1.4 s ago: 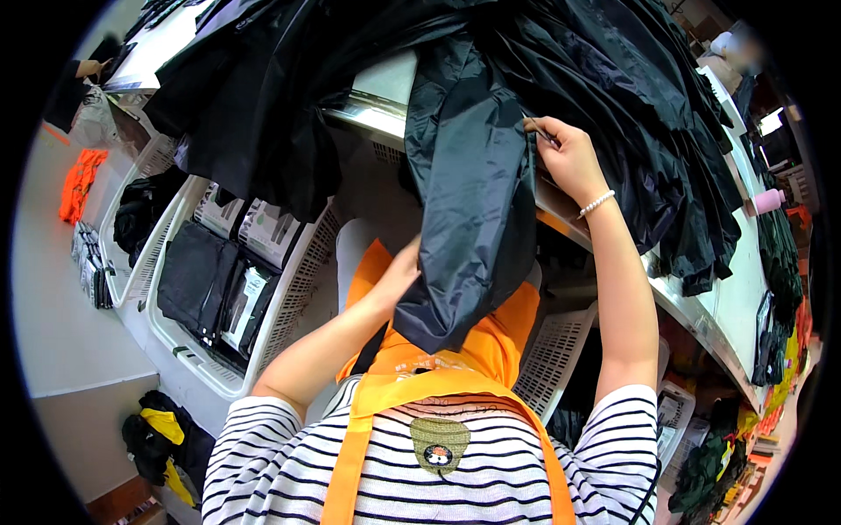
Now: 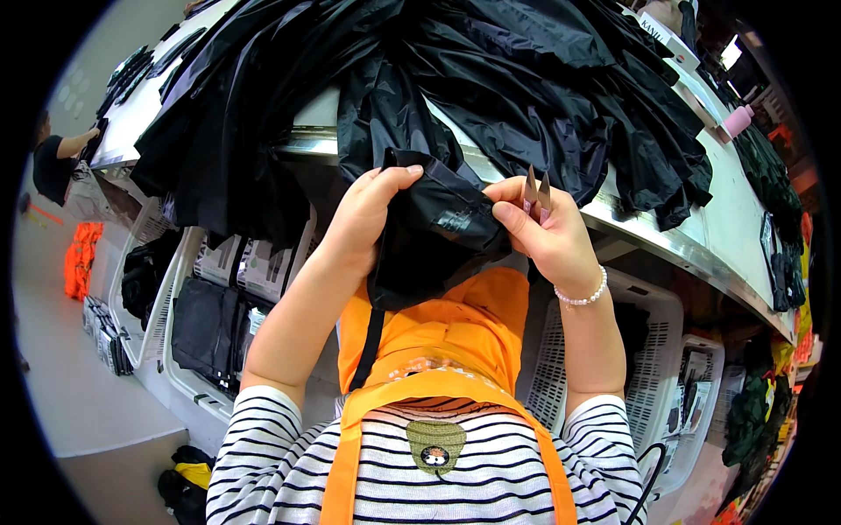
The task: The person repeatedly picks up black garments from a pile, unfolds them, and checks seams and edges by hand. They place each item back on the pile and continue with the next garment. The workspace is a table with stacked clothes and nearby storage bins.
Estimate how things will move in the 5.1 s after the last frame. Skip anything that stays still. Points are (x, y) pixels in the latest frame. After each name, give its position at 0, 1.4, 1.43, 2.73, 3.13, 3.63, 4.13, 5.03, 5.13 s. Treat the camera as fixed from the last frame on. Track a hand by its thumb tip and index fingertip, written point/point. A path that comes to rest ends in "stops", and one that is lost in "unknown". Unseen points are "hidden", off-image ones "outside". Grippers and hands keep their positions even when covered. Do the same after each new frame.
small metal thread snips: (537, 197) (510, 203) (510, 202) (538, 218) (506, 224) (537, 225) (542, 220) (534, 212) (535, 211)
black nylon garment: (420, 197) (427, 170) (427, 170) (431, 171) (428, 168) (433, 165) (437, 161) (453, 159) (451, 159)
left hand: (417, 169)/(432, 177) (469, 194)/(471, 189) (470, 195)/(472, 190) (468, 192)/(455, 194) (472, 208)/(461, 209) (478, 203)/(467, 203) (487, 206)/(491, 177) (501, 220)/(491, 209) (500, 221)/(492, 209)
right hand: (494, 210)/(486, 202) (497, 206)/(504, 196) (495, 205)/(503, 195) (508, 209)/(505, 189) (500, 227)/(502, 214) (507, 219)/(518, 196) (507, 214)/(512, 198) (526, 219)/(539, 206) (527, 219)/(540, 207)

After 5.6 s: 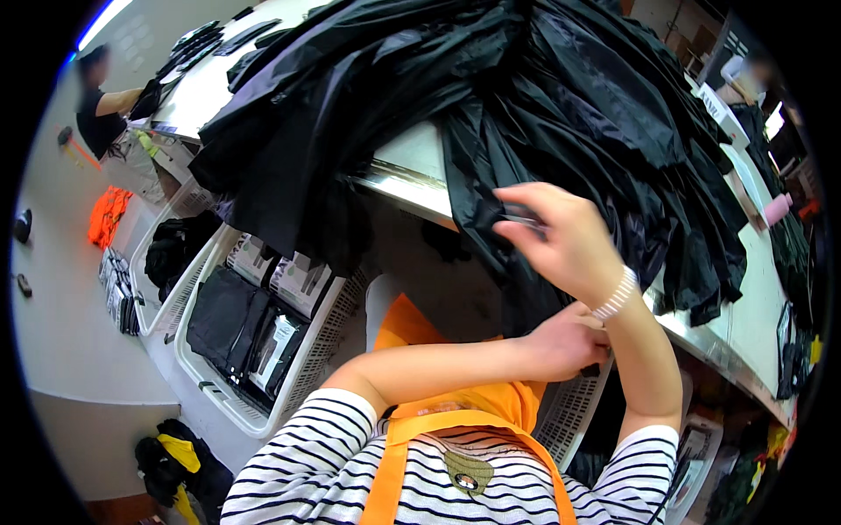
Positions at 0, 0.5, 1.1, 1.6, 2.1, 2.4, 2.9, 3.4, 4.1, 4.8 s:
small metal thread snips: (523, 219) (581, 199) hidden hidden (578, 164) (579, 175) (511, 224) (525, 186) (543, 132) (518, 165)
black nylon garment: (519, 269) (596, 248) (532, 288) stops
black nylon garment: hidden (376, 92) (380, 118) (449, 163) (494, 169) (489, 176) (485, 179) (482, 159) (482, 151) (477, 140)
left hand: (584, 364)/(598, 361) (379, 140)/(365, 99) (345, 106)/(335, 113) (334, 104)/(335, 89) (467, 190)/(466, 148) (460, 154)/(456, 165) (463, 173)/(468, 160) (469, 156)/(479, 162) (476, 154)/(480, 160) (476, 134)/(478, 147)
right hand: (505, 232)/(510, 196) (587, 205)/(576, 186) (416, 161)/(418, 148) (522, 197)/(525, 196) (549, 159)/(553, 176) (549, 170)/(553, 180) (505, 216)/(505, 210) (537, 127)/(537, 121) (514, 130)/(518, 137) (504, 170)/(515, 159)

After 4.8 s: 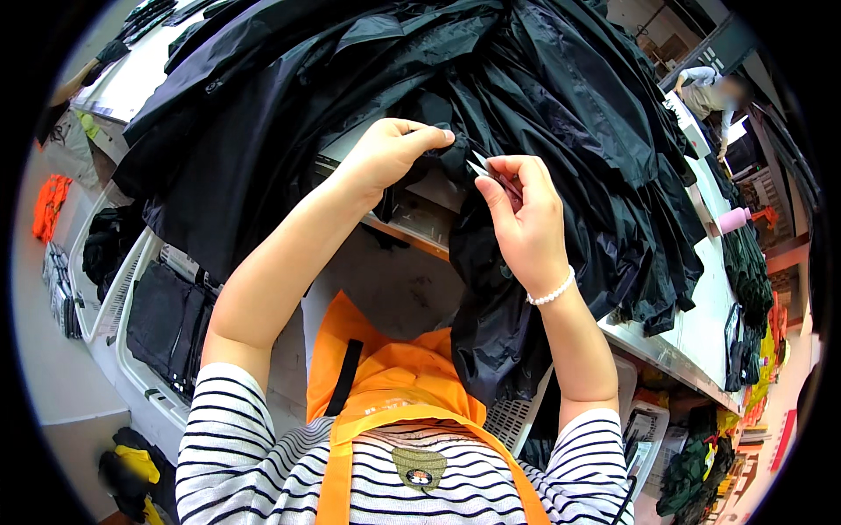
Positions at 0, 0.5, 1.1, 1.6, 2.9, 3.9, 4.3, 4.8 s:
small metal thread snips: (495, 177) (490, 162) (493, 202) (495, 161) (452, 200) (536, 190) (528, 206) (514, 231)
black nylon garment: (449, 142) (450, 139) (429, 158) (418, 151) (424, 159) (569, 232) (566, 272) (566, 272)
black nylon garment: hidden hidden hidden hidden hidden (270, 153) (301, 176) (406, 271)
left hand: (450, 135)/(449, 148) (450, 147)/(450, 157) (406, 196)/(399, 199) (413, 192)/(412, 196) (412, 199)/(410, 212) (306, 90)/(298, 69) (304, 156)/(310, 129) (391, 171)/(394, 169)
right hand: (479, 182)/(493, 170) (475, 166)/(487, 153) (453, 200)/(451, 184) (456, 168)/(455, 178) (452, 209)/(459, 202) (534, 189)/(524, 170) (532, 199)/(524, 189) (506, 222)/(504, 209)

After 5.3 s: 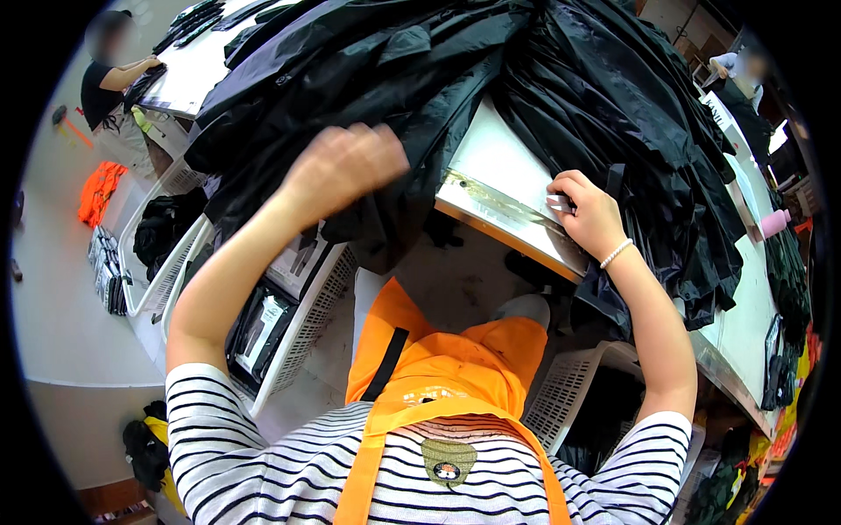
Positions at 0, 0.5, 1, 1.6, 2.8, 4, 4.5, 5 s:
small metal thread snips: (561, 202) (602, 211) (651, 224) (667, 239) hidden (610, 285) (596, 272) (628, 265)
black nylon garment: (394, 177) (549, 180) (586, 207) (605, 235) (574, 219) (613, 237) (613, 237) hidden
black nylon garment: hidden hidden hidden hidden (393, 187) (477, 259) (500, 245) (518, 268)
left hand: (355, 167)/(390, 153) (474, 165)/(471, 163) (544, 182)/(536, 94) (611, 206)/(608, 201) (627, 340)/(640, 333) (411, 206)/(436, 208) (493, 306)/(490, 276) (473, 294)/(471, 265)
right hand: (558, 204)/(554, 194) (633, 175)/(600, 170) (624, 210)/(620, 221) (640, 222)/(623, 224) (576, 148)/(551, 130) (571, 279)/(578, 279) (551, 258)/(576, 295) (583, 264)/(586, 264)

